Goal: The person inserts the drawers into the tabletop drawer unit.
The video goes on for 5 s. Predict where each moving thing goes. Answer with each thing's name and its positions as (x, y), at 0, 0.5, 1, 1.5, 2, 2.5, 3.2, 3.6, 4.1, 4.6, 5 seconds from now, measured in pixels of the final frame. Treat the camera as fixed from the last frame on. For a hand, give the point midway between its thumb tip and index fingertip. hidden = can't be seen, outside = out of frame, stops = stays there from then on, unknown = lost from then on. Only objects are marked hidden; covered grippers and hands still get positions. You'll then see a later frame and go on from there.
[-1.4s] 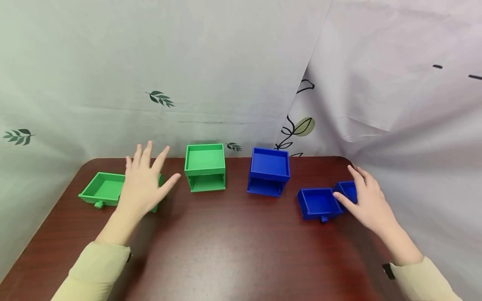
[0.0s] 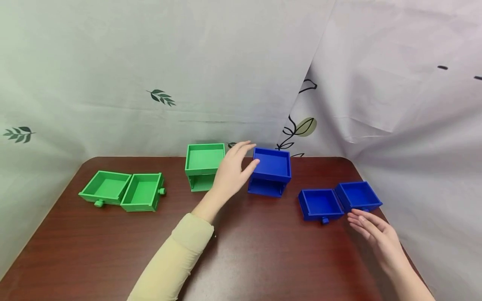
blue drawer with knob: (321, 204) (321, 204) (321, 204) (321, 204) (321, 204) (321, 204) (322, 205) (318, 202) (310, 201) (306, 203) (295, 207)
left hand: (254, 152) (256, 150) (254, 152) (254, 156) (252, 162) (251, 164) unknown
right hand: (357, 217) (348, 224) (339, 226) (332, 224) (330, 222) (326, 223) (327, 224) (325, 221) (319, 220) (313, 224) (300, 228)

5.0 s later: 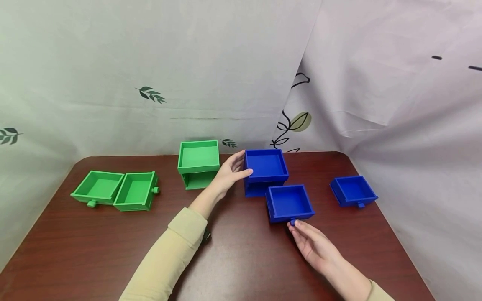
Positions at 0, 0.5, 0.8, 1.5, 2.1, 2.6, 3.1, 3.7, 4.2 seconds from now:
blue drawer with knob: (289, 203) (276, 203) (270, 201) (270, 197) (269, 194) (269, 192) (268, 188) (266, 184) (267, 183)
right hand: (294, 225) (279, 225) (274, 222) (273, 218) (271, 214) (271, 209) (269, 201) (266, 191) (265, 191)

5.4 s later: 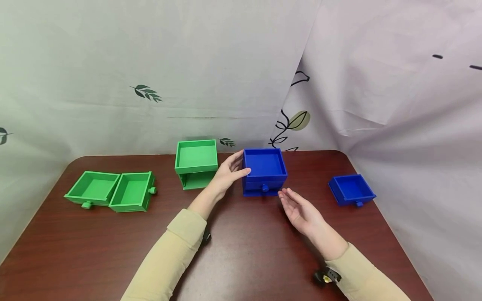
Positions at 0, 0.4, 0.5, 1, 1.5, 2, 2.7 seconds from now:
right hand: (286, 192) (302, 191) (308, 191) (331, 193) (351, 200) (363, 205) (365, 210)

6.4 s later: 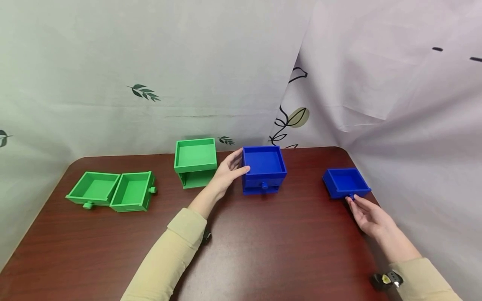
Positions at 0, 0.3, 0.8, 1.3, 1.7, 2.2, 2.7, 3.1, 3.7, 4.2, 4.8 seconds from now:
blue drawer with knob: (346, 183) (339, 182) (329, 182) (318, 186) (311, 193) (297, 201) (286, 206) (277, 206) (270, 206) (268, 204) (265, 202)
right hand: (353, 199) (346, 198) (337, 199) (327, 204) (321, 211) (307, 220) (294, 225) (283, 226) (274, 226) (273, 223) (268, 221)

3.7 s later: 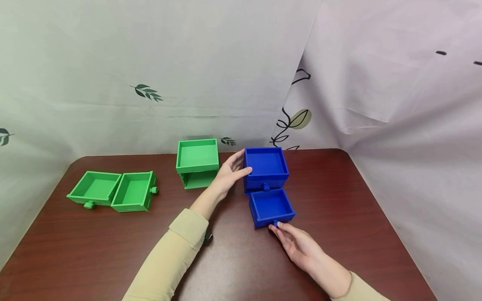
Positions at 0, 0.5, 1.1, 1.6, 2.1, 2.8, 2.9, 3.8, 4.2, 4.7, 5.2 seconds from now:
blue drawer with knob: (272, 207) (271, 205) (268, 203) (269, 202) (269, 199) (268, 195) (268, 194) (266, 190) stops
right hand: (276, 227) (274, 224) (270, 222) (269, 221) (266, 216) (263, 203) (263, 202) (263, 197) (263, 198) (266, 204) (260, 199)

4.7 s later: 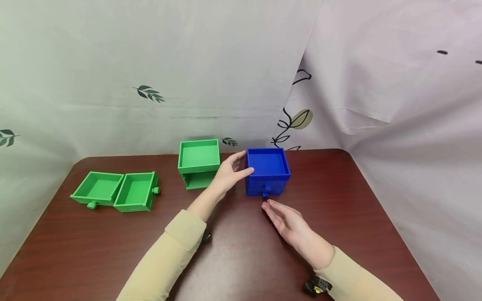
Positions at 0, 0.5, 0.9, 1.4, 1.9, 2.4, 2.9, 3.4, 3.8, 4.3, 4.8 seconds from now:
left hand: (245, 160) (239, 157) (222, 153) (187, 152) (165, 165) (158, 181) (157, 188) (157, 190) (153, 194) (146, 199) (145, 194)
right hand: (267, 204) (261, 199) (249, 186) (235, 168) (224, 151) (218, 145) (216, 143) (216, 142) (216, 141) (212, 141) (212, 144)

